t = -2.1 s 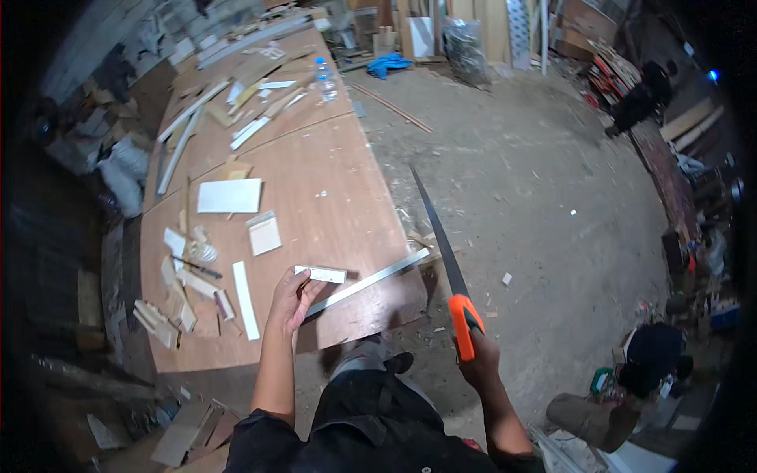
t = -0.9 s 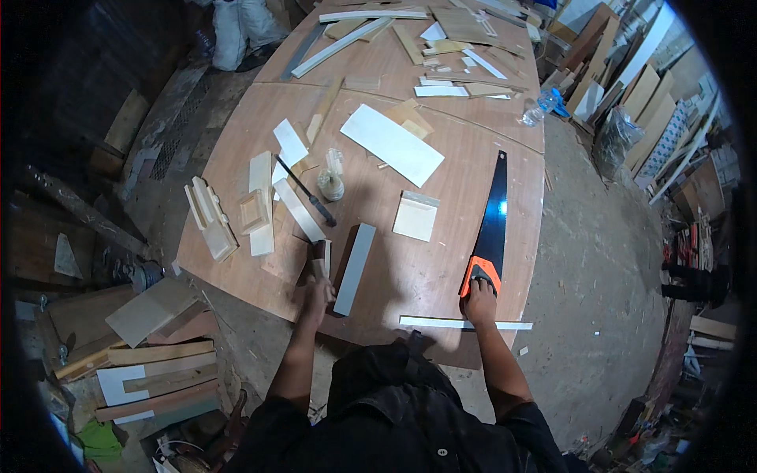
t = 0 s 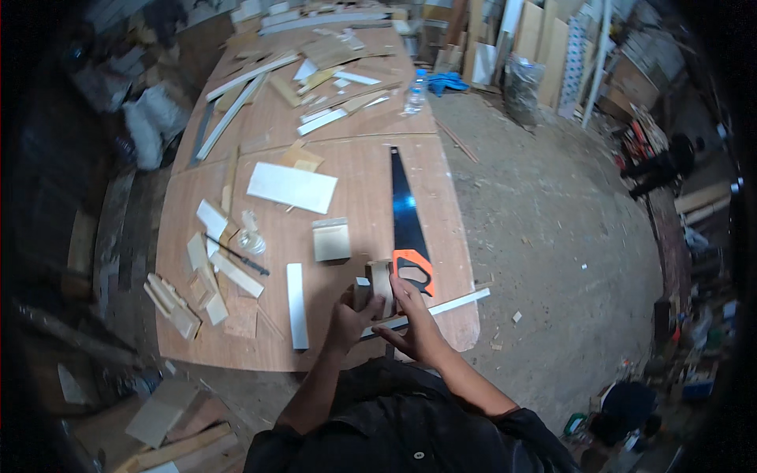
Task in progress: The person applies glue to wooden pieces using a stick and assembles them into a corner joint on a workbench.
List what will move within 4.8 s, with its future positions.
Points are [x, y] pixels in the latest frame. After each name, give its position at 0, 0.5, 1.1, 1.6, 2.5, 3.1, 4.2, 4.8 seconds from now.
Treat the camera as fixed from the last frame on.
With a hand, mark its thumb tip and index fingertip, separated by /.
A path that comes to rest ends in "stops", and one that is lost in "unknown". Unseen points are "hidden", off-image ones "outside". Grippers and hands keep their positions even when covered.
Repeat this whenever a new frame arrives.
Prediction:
short pale wooden block: [362, 292] [474, 328] [496, 338] [497, 341] [496, 352] [495, 340] [484, 353] [450, 328]
sanding block with reddish sandpaper: [381, 287] [537, 311] [566, 322] [574, 315] [569, 344] [569, 324] [573, 349] [559, 331]
left hand: [378, 295]/[373, 289] [471, 329]/[468, 324] [484, 323]/[500, 342] [482, 319]/[504, 348] [493, 336]/[497, 346] [495, 336]/[487, 345] [490, 353]/[484, 339] [435, 313]/[466, 305]
right hand: [379, 328]/[392, 277] [533, 331]/[529, 296] [536, 333]/[552, 310] [533, 339]/[548, 318] [541, 352]/[546, 325] [535, 336]/[551, 308] [538, 361]/[549, 332] [573, 336]/[544, 299]

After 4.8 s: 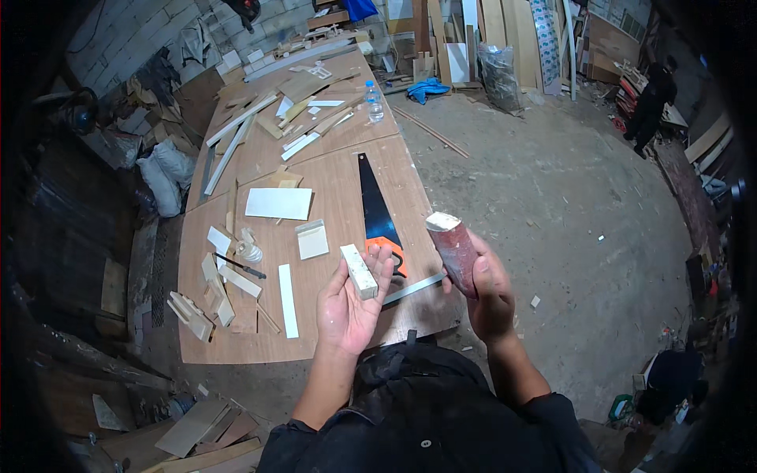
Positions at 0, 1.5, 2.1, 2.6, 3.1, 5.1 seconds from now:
short pale wooden block: [358, 271] hidden hidden hidden hidden [247, 299]
sanding block with reddish sandpaper: [454, 252] [417, 272] [417, 281] [416, 293] [413, 296] [247, 209]
left hand: [341, 258]/[367, 247] [403, 297]/[413, 294] [390, 302]/[408, 289] [381, 295]/[412, 290] [380, 300]/[413, 288] [239, 300]/[258, 302]
right hand: [482, 259]/[454, 232] [420, 298]/[405, 274] [419, 305]/[405, 279] [428, 311]/[412, 282] [425, 303]/[403, 287] [263, 243]/[262, 207]

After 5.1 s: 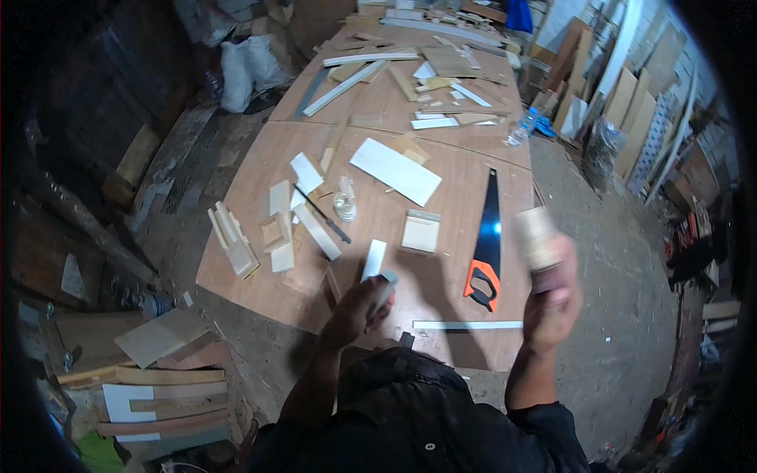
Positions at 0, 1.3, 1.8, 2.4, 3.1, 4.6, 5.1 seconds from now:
short pale wooden block: [382, 293] [337, 256] [399, 241] [406, 241] [406, 238] stops
sanding block with reddish sandpaper: [541, 251] [339, 275] stops
left hand: [376, 292]/[391, 300] [331, 233]/[340, 250] [388, 223]/[399, 230] [405, 242]/[403, 238] [403, 243]/[402, 237] [394, 238]/[395, 236] [396, 250]/[398, 246]
right hand: [542, 298]/[525, 241] [371, 270]/[372, 254] [398, 256]/[406, 240] [397, 257]/[408, 241] [398, 252]/[408, 241] [401, 255]/[414, 239] [408, 259]/[415, 243]

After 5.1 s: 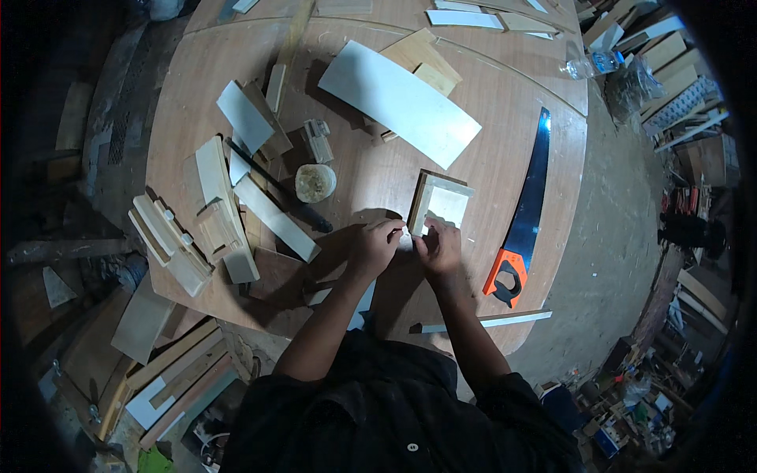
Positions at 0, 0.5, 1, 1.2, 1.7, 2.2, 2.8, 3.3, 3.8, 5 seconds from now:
short pale wooden block: [419, 206] [421, 206] [421, 206] [422, 206] [420, 207] [420, 206] [366, 250] [272, 297] [272, 285] [312, 209]
left hand: [401, 231]/[402, 222] [404, 231]/[405, 223] [404, 228]/[408, 212] [404, 229]/[410, 211] [405, 230]/[409, 214] [374, 220]/[377, 208] [322, 281]/[327, 264] [261, 296]/[278, 271] [264, 284]/[273, 268] [300, 199]/[316, 182]
right hand: [416, 238]/[429, 220] [417, 238]/[428, 221] [415, 236]/[426, 214] [415, 237]/[426, 215] [415, 237]/[426, 213] [418, 236]/[446, 210] [389, 263]/[394, 256] [330, 231]/[332, 227] [338, 179]/[335, 169] [337, 176]/[337, 170]

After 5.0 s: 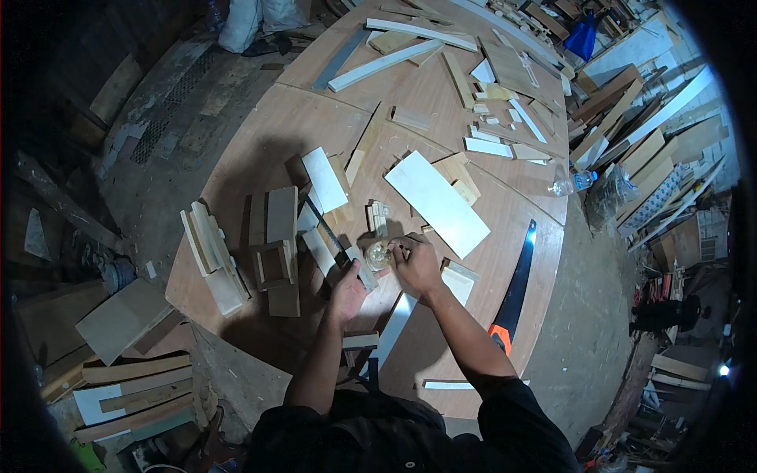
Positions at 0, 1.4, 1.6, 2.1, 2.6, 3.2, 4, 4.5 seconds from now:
short pale wooden block: [361, 270] [544, 444] [552, 460] [560, 472] [564, 467] [570, 458] [564, 440] [563, 435]
thin glue-coated stick: [386, 248] [538, 464] outside outside outside [562, 470] [549, 464] [544, 461]
left hand: [353, 260]/[365, 251] [554, 421]/[545, 445] [565, 441]/[553, 460] [573, 455]/outside [578, 449]/[563, 469] [583, 437]/[568, 460] [577, 417]/[561, 442] [576, 409]/[563, 436]
right hand: [395, 247]/[394, 243] [542, 470]/[554, 465] outside outside outside outside outside outside/[553, 468]

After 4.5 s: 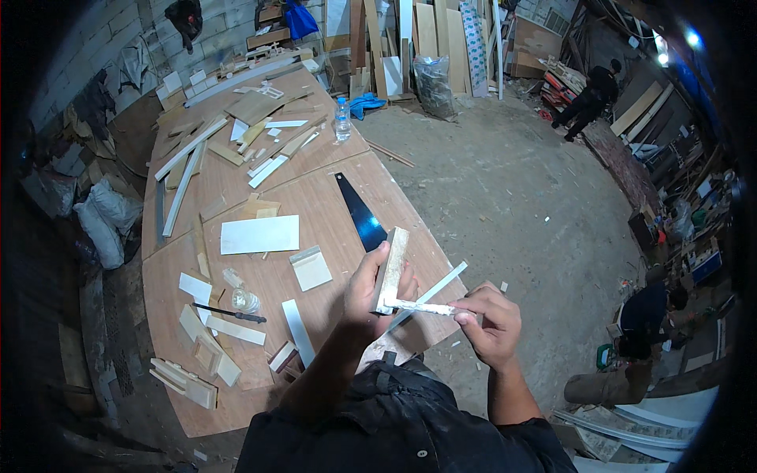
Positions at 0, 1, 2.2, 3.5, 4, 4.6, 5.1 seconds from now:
short pale wooden block: [390, 271] [393, 272] [393, 270] [394, 272] [400, 277] [407, 278] [410, 286]
thin glue-coated stick: [423, 307] [425, 303] [415, 310] [428, 301] [425, 311] [438, 289] [426, 327]
left hand: [378, 242]/[396, 271] [381, 243]/[400, 274] [383, 239]/[401, 272] [387, 241]/[400, 272] [390, 244]/[404, 274] [396, 246]/[411, 277] [402, 250]/[415, 288]
right hand: [454, 316]/[454, 303] [452, 310]/[452, 302] [451, 308]/[449, 300] [460, 305]/[459, 302] [463, 302]/[460, 308] [469, 301]/[471, 300] [462, 324]/[466, 321]

